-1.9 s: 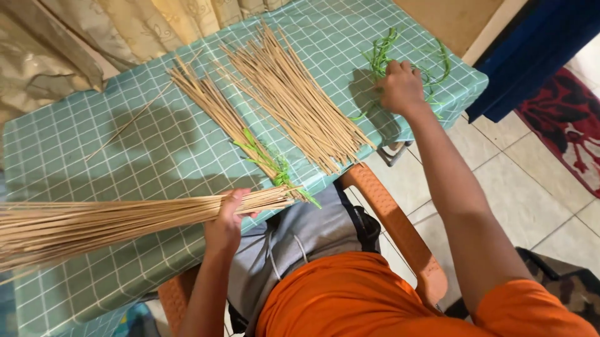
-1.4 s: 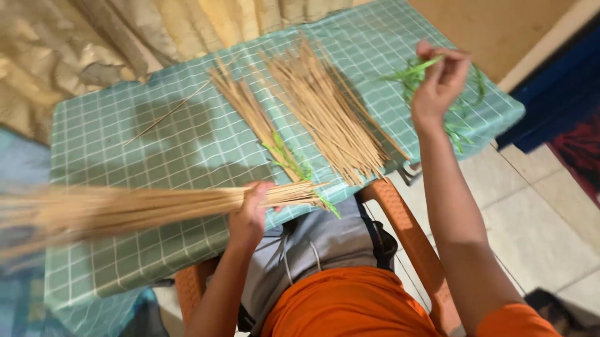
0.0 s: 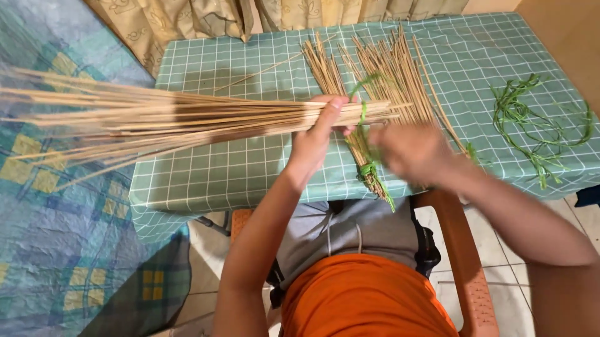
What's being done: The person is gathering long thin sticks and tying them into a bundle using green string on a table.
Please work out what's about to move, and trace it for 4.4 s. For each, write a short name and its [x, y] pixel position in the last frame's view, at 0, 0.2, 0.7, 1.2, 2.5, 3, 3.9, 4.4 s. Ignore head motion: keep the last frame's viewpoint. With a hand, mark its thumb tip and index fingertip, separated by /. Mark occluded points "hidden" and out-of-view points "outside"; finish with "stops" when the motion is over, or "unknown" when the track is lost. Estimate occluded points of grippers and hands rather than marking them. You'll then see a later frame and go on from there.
thick bundle of long sticks: [202, 117] [205, 109] [215, 125] [210, 145] [233, 145] [203, 147] [214, 151] [236, 155]
piece of green string: [363, 110] [386, 139] [380, 135] [372, 150] [347, 136] [348, 148] [322, 149] [330, 153]
left hand: [339, 102]/[350, 100] [364, 140]/[374, 146] [359, 138]/[367, 132] [355, 150]/[363, 145] [321, 127]/[330, 120] [328, 140]/[334, 135] [300, 134]/[304, 129] [307, 143]/[311, 137]
right hand: [379, 110]/[393, 119] [394, 89]/[389, 91] [391, 93]/[377, 94] [377, 112]/[369, 115] [360, 148]/[352, 152] [362, 181]/[352, 181] [335, 173]/[328, 172] [367, 119]/[359, 121]

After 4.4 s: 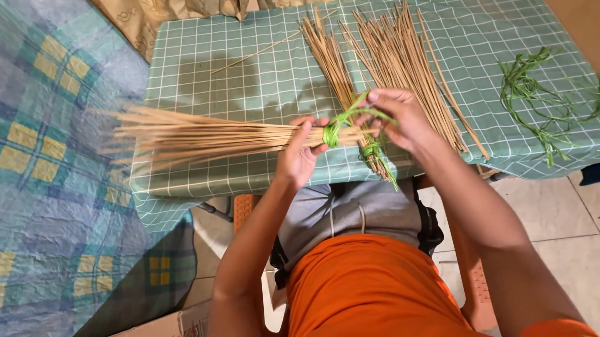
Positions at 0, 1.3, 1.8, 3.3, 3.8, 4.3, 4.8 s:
thick bundle of long sticks: [234, 138] [223, 127] [229, 121] [204, 129] [197, 112] [233, 75] [351, 54]
piece of green string: [332, 133] [335, 145] [353, 160] [344, 150] [331, 145] [346, 165] [392, 135]
left hand: [308, 124]/[312, 117] [328, 133]/[326, 128] [343, 148]/[339, 139] [331, 149]/[329, 152] [303, 125]/[303, 130] [334, 136]/[333, 131] [337, 137]/[346, 137]
right hand: [370, 96]/[362, 98] [347, 142]/[347, 136] [347, 133]/[346, 127] [351, 138]/[342, 134] [367, 131]/[365, 105] [329, 188]/[339, 136] [380, 145]/[385, 109]

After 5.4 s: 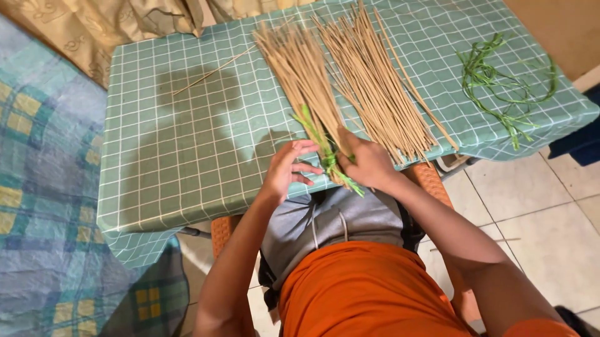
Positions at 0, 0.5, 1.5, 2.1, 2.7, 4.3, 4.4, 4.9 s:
thick bundle of long sticks: [311, 89] [325, 99] stops
small bunch of thin sticks: hidden [355, 107] [388, 78] [261, 81] [276, 99] [267, 109] [267, 106] [290, 114]
left hand: [297, 144]/[311, 143] [284, 140]/[298, 142] [283, 140]/[289, 143] [316, 151]/[326, 147] [303, 144]/[313, 145] [295, 145]/[304, 137] [298, 147]/[306, 138] [308, 150]/[315, 146]
right hand: [340, 161]/[340, 135] [374, 131]/[383, 129] [460, 97]/[463, 98] [335, 163]/[331, 159] [396, 128]/[402, 124] [522, 117]/[510, 130] [518, 119]/[503, 133] [330, 185]/[320, 172]

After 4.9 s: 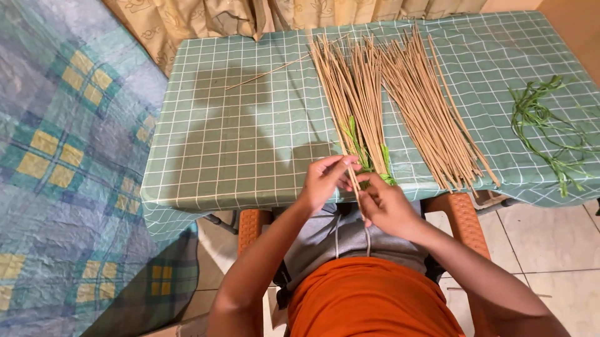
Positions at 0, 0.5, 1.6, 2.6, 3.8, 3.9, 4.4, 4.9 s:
small bunch of thin sticks: [336, 122] [324, 118] [307, 84] [335, 122] [325, 107] [324, 103] [318, 102] [344, 124]
left hand: [347, 159]/[353, 156] [335, 151]/[338, 152] [312, 144]/[320, 147] [339, 157]/[342, 157] [327, 150]/[331, 151] [325, 152]/[332, 151] [322, 153]/[330, 153] [353, 160]/[355, 160]
right hand: [362, 196]/[354, 182] [354, 208]/[353, 194] [446, 150]/[451, 149] [376, 188]/[373, 193] [422, 154]/[438, 146] [422, 152]/[432, 148] [431, 149]/[428, 146] [363, 180]/[361, 182]

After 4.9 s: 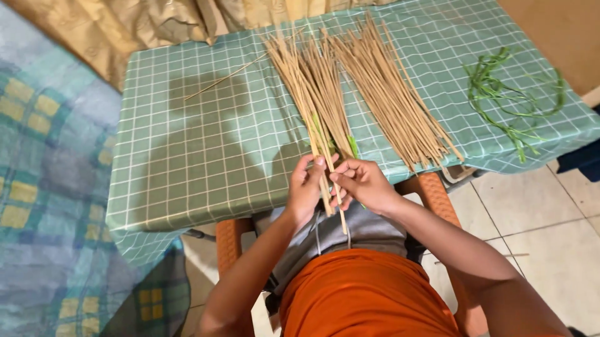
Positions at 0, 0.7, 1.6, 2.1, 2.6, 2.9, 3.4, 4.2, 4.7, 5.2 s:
small bunch of thin sticks: [306, 122] [276, 110] [273, 88] [276, 95] [318, 101] [268, 99] [267, 96] [268, 92] [278, 94] [301, 107]
left hand: [321, 157]/[323, 156] [293, 148]/[302, 149] [290, 150]/[298, 156] [295, 151]/[304, 154] [320, 159]/[325, 161] [296, 151]/[301, 153] [287, 147]/[299, 156] [289, 146]/[299, 156] [291, 147]/[305, 156] [315, 152]/[332, 159]
right hand: [332, 176]/[331, 178] [321, 214]/[321, 204] [406, 139]/[408, 139] [382, 138]/[389, 109] [329, 181]/[339, 172] [326, 210]/[323, 196] [370, 151]/[374, 141] [394, 138]/[396, 122] [406, 125]/[413, 129] [329, 183]/[326, 187]

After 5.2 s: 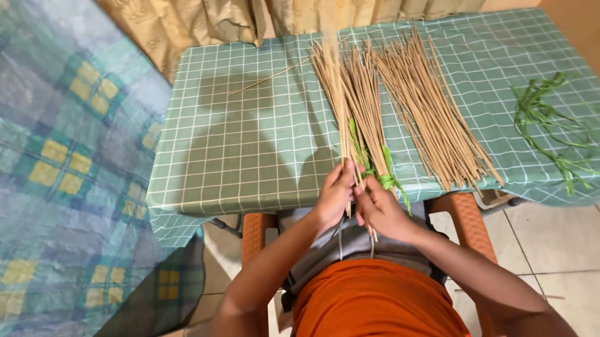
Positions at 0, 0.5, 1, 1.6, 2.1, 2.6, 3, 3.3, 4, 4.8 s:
small bunch of thin sticks: [340, 112] [297, 115] [323, 112] [304, 94] [305, 94] [330, 111] [307, 108] [306, 111] [332, 93] [322, 102]
left hand: [350, 157]/[364, 166] [325, 153]/[333, 159] [333, 159]/[346, 174] [314, 148]/[330, 167] [317, 148]/[334, 167] [342, 155]/[360, 166] [333, 150]/[342, 161] [306, 142]/[330, 161] [332, 150]/[338, 171] [323, 148]/[337, 169]
right hand: [359, 189]/[354, 194] [346, 231]/[345, 222] [357, 217]/[354, 216] [426, 157]/[433, 148] [424, 147]/[424, 145] [383, 171]/[382, 170] [339, 229]/[344, 217] [344, 233]/[345, 224] [416, 155]/[427, 152] [431, 152]/[431, 148]

